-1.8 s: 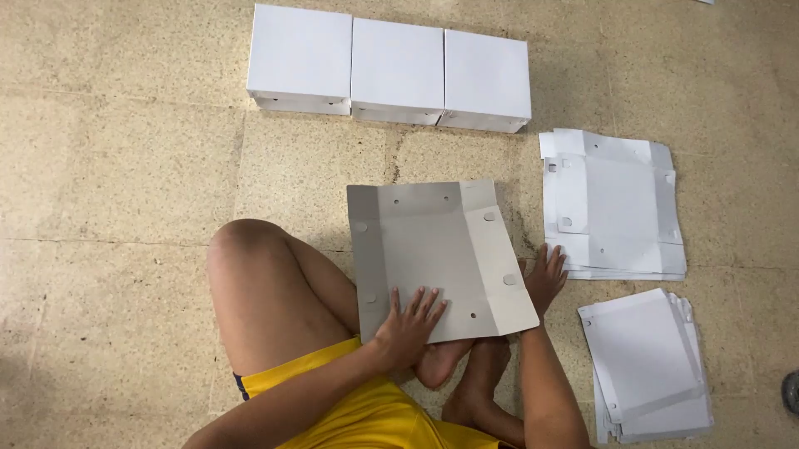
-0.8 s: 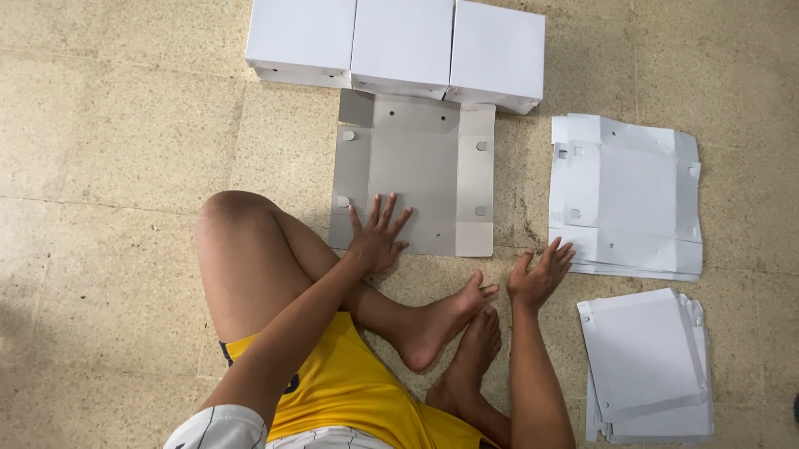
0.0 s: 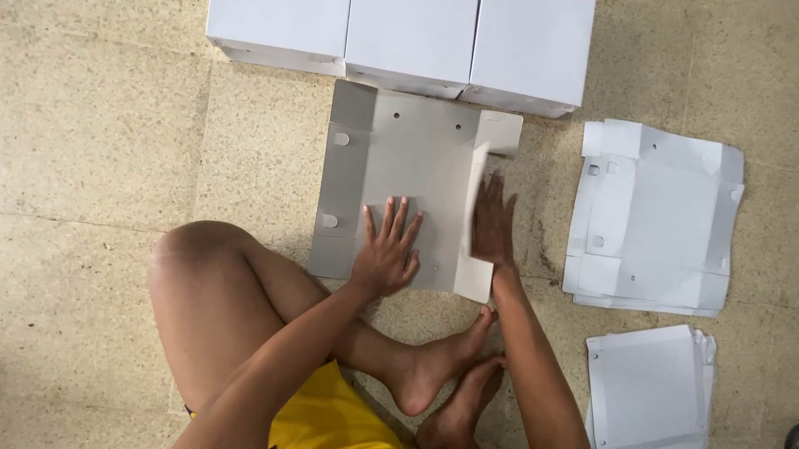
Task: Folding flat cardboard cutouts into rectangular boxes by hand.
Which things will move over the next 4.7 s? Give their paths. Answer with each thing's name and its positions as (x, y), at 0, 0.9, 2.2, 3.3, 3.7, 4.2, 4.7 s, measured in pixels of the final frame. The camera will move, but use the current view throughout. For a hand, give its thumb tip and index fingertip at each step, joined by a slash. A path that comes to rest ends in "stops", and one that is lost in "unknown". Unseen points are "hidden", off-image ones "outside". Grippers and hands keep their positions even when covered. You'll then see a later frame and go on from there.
grey and white cardboard box cutout: (413, 191) (410, 192) (411, 188) (407, 185) (400, 185) (397, 192) (399, 196)
left hand: (417, 251)/(425, 214) (430, 264)/(440, 222) (431, 265)/(442, 228) (432, 263)/(441, 226) (428, 261)/(442, 222) (415, 256)/(421, 232) (354, 257)/(330, 223)
right hand: (470, 211)/(480, 178) (442, 229)/(449, 205) (475, 163)/(475, 158) (474, 132)/(473, 136) (465, 125)/(467, 126) (443, 234)/(453, 207) (437, 251)/(448, 226)

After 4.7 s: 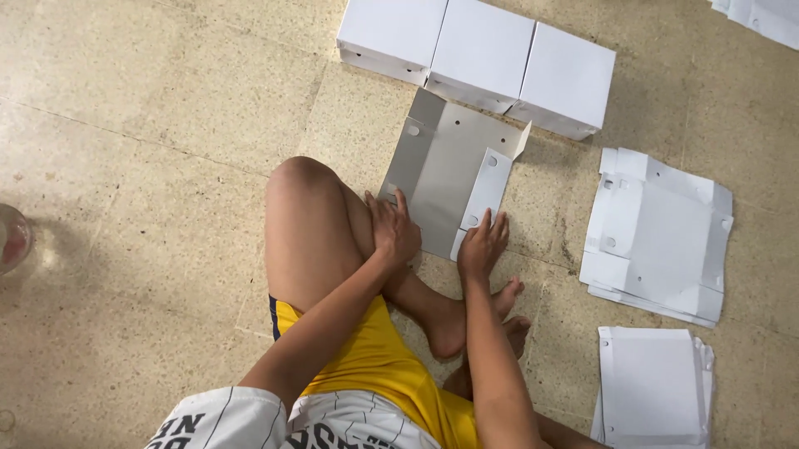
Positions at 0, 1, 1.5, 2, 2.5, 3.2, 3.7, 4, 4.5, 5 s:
left hand: (412, 223)/(396, 193) (431, 241)/(427, 237) (414, 206)/(387, 175) (441, 236)/(438, 210) (419, 221)/(423, 199) (415, 224)/(423, 195) (414, 219)/(422, 201) (421, 212)/(424, 214) (420, 204)/(422, 212) (424, 216)/(428, 217)
right hand: (479, 230)/(489, 209) (438, 234)/(478, 210) (436, 227)/(478, 206) (442, 235)/(479, 206) (435, 227)/(477, 206) stops

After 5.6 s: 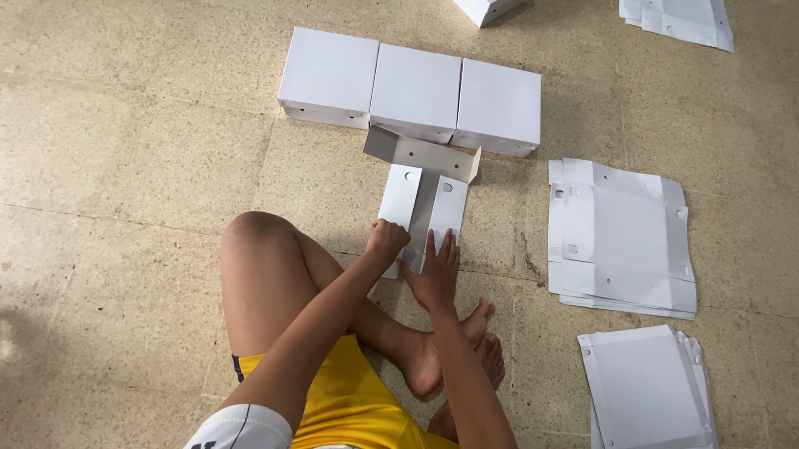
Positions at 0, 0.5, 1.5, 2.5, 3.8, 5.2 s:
left hand: (387, 238)/(391, 243) (389, 238)/(389, 240) (388, 238)/(388, 240) (391, 254)/(386, 234) (398, 271)/(394, 254) (393, 270)/(393, 246)
right hand: (394, 261)/(430, 231) (397, 262)/(430, 231) (395, 260)/(430, 231) (399, 257)/(432, 229) (397, 188)/(398, 191) (396, 228)/(397, 231)

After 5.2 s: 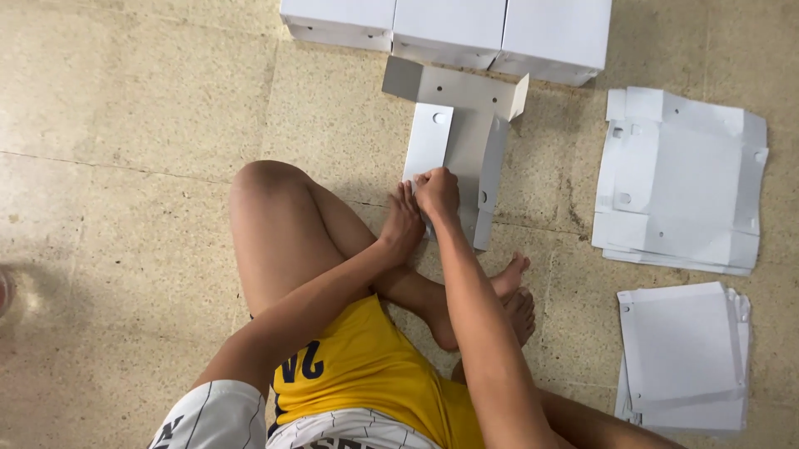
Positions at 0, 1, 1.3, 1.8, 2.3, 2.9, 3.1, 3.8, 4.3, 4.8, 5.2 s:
left hand: (414, 223)/(415, 197) (407, 226)/(409, 197) (409, 234)/(410, 194) (416, 231)/(411, 199) (421, 224)/(413, 195) (421, 239)/(415, 215) (419, 236)/(415, 212) (425, 233)/(421, 213) (413, 135)/(385, 113) (447, 138)/(442, 108) (453, 132)/(448, 96)
right hand: (419, 177)/(419, 180) (422, 158)/(421, 165) (427, 206)/(424, 212) (424, 139)/(426, 143) (423, 109)/(423, 113) (413, 189)/(411, 191) (414, 183)/(414, 183) (488, 116)/(485, 107) (509, 151)/(537, 130) (481, 150)/(495, 120) (478, 141)/(485, 120)

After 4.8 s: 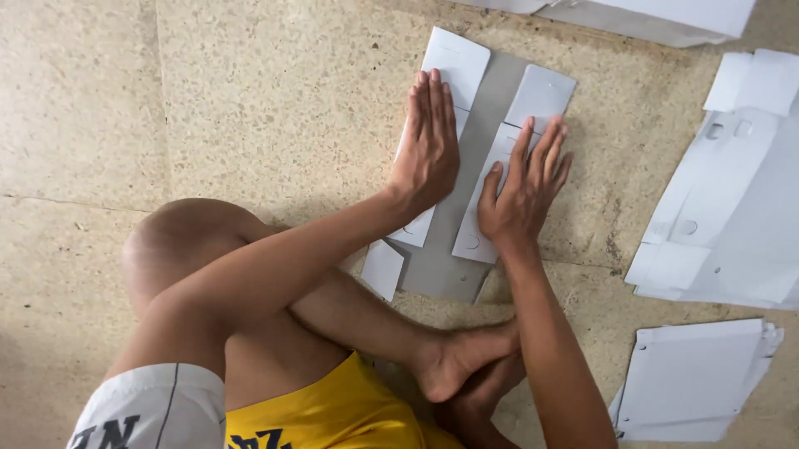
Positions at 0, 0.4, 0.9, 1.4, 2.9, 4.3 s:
left hand: (452, 136)/(447, 86) (462, 129)/(459, 67) (466, 137)/(466, 68) (471, 141)/(466, 71) (464, 139)/(464, 66) (465, 141)/(470, 75)
right hand: (501, 164)/(531, 119) (500, 143)/(514, 110) (494, 141)/(552, 89) (494, 139)/(545, 88) (492, 140)/(528, 88) (490, 144)/(517, 90)

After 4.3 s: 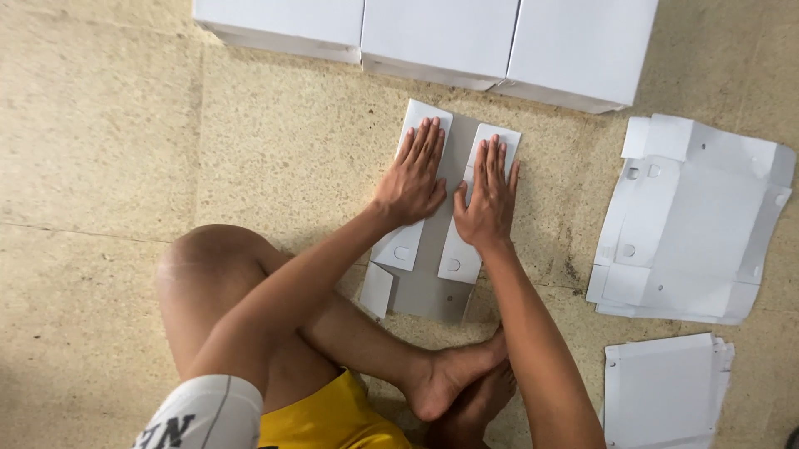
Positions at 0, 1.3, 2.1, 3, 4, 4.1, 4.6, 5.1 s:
grey and white cardboard box cutout: (443, 215) (432, 200) (431, 208) (432, 210) (431, 204) (433, 207) (432, 205) (432, 193)
left hand: (444, 182)/(445, 132) (400, 236)/(398, 203) (393, 240)/(398, 209) (395, 243)/(408, 210) (402, 244)/(412, 211) (400, 248)/(410, 214) (394, 203)/(403, 180) (402, 160)/(416, 114)
right hand: (463, 182)/(481, 142) (453, 266)/(461, 232) (446, 284)/(449, 245) (443, 282)/(443, 243) (438, 269)/(440, 234) (439, 271)/(440, 236) (470, 238)/(463, 217) (474, 176)/(484, 125)

